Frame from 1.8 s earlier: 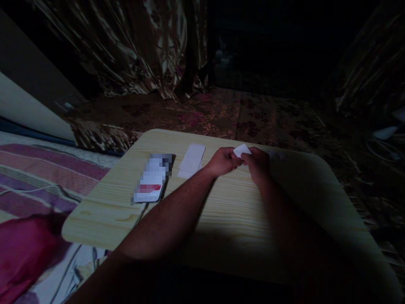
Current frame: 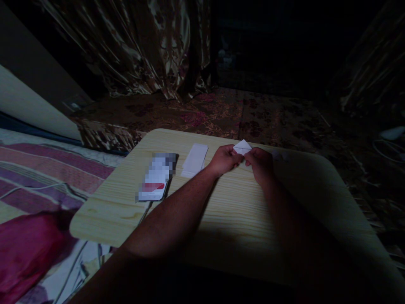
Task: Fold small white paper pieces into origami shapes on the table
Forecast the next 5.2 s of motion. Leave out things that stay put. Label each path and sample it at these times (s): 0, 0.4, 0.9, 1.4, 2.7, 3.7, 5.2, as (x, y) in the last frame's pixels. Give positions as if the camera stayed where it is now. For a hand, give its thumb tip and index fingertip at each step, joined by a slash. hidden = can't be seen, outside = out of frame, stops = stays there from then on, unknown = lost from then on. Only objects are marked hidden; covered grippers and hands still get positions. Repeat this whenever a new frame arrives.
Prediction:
small folded white paper: (242, 148) (242, 147) (241, 147) (241, 147) (239, 149) (239, 149) (237, 154)
left hand: (244, 157)/(239, 158) (244, 156)/(238, 158) (244, 157)/(238, 158) (244, 157)/(238, 158) (241, 154)/(240, 154) (242, 155)/(239, 155) (239, 148)/(235, 151)

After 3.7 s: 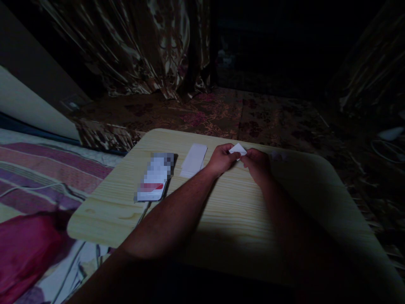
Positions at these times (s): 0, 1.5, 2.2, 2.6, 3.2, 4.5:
small folded white paper: (238, 149) (236, 154) (235, 157) (234, 159) (241, 161) (242, 160)
right hand: (242, 157)/(244, 160) (244, 153)/(243, 151) (242, 157)/(241, 152) (240, 160)/(240, 157) (243, 155)/(244, 155) (246, 154)/(247, 154)

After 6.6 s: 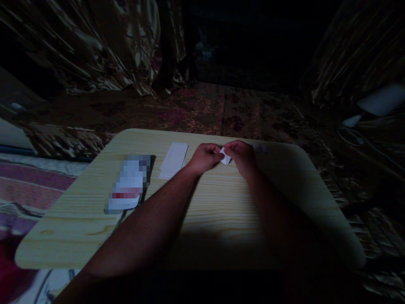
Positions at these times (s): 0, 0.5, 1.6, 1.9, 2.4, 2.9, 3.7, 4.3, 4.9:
left hand: (227, 156)/(222, 158) (226, 157)/(222, 158) (223, 151)/(220, 153) (222, 151)/(220, 153) (222, 147)/(220, 150) stops

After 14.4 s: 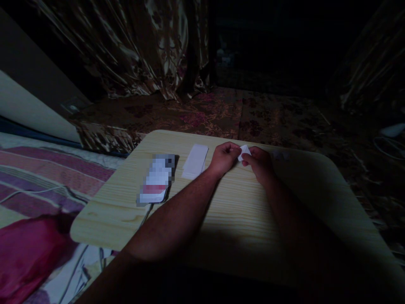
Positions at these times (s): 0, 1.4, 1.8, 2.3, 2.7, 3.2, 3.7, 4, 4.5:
small folded white paper: (244, 153) (241, 146) (241, 147) (239, 147) stops

